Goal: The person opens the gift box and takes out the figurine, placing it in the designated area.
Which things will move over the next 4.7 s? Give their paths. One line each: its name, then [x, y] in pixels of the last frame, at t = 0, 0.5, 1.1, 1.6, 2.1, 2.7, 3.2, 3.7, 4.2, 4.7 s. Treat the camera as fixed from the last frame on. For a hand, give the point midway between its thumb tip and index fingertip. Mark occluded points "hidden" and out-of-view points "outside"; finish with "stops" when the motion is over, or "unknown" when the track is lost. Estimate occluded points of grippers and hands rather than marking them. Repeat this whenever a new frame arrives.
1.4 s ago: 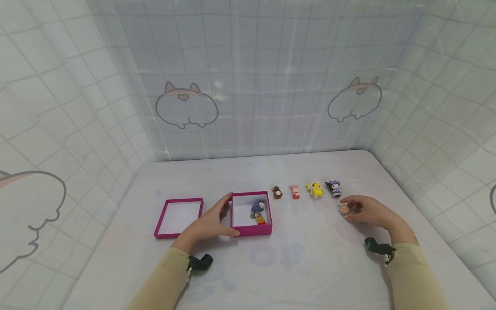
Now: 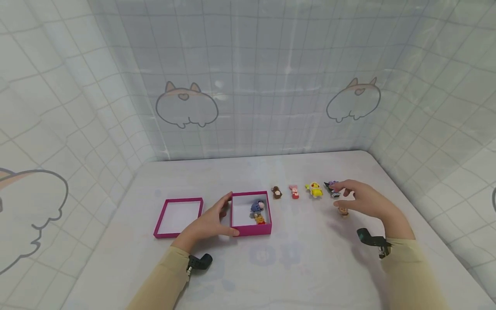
right hand: [327, 198] [291, 197] [259, 209] [250, 219] stops

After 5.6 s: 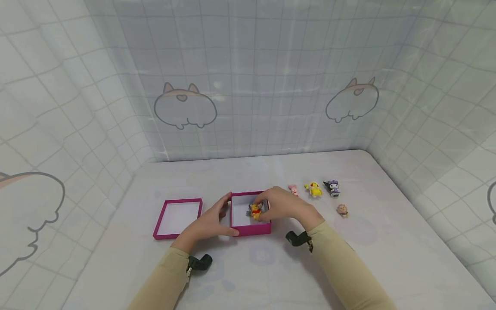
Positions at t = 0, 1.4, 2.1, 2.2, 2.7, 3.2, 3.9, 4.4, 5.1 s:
Winnie the Pooh figurine: [255, 211] [294, 201] [313, 205] [315, 206] [320, 210] stops
right hand: [248, 215] [287, 204] [306, 209] [308, 210] [316, 214] stops

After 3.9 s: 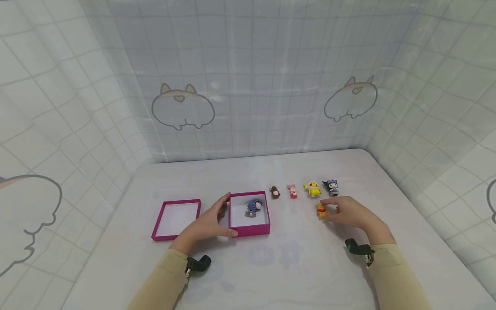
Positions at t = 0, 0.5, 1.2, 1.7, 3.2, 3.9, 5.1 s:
right hand: [316, 214] [317, 213] [317, 212] [310, 206] [237, 213] [239, 217] [243, 218]

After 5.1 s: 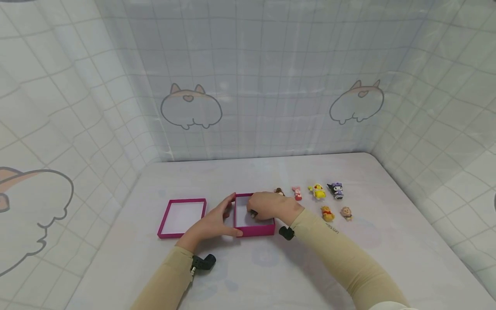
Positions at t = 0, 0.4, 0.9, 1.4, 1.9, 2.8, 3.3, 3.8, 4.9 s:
tiny gray and white figurine: [254, 215] [253, 215] [252, 215] [250, 216] [250, 217] [250, 209] [266, 195] [292, 195] [306, 206]
right hand: [248, 218] [245, 222] [243, 219] [245, 220] [242, 224] [242, 216] [257, 200] [284, 200] [298, 214]

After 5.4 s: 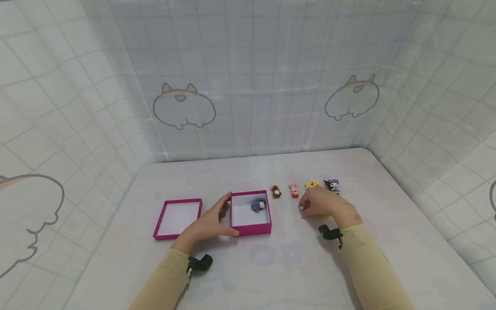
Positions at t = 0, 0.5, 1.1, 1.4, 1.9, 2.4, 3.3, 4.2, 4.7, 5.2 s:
blue Eeyore figurine: [258, 205] [258, 205] [258, 205] [258, 205] [258, 205] [258, 205] [258, 205] [253, 208] [250, 217] [251, 216]
right hand: [296, 216] [297, 216] [299, 216] [298, 213] [293, 204] [284, 201] [248, 203] [248, 207] [241, 218] [240, 216]

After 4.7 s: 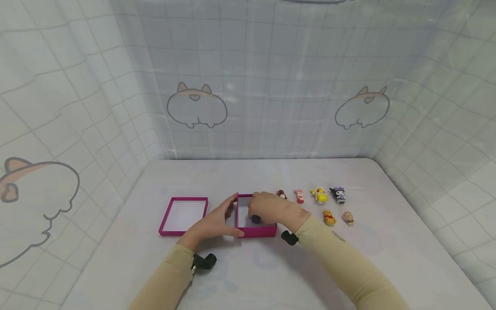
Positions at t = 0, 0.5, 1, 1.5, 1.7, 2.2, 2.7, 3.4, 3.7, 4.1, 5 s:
blue Eeyore figurine: [257, 219] [257, 218] [256, 217] [255, 216] [254, 217] [252, 214] [256, 204] [287, 195] [290, 205] [288, 211] [288, 212]
right hand: [248, 220] [248, 217] [254, 220] [249, 220] [248, 220] [245, 220] [248, 206] [279, 197] [282, 207] [281, 214] [282, 215]

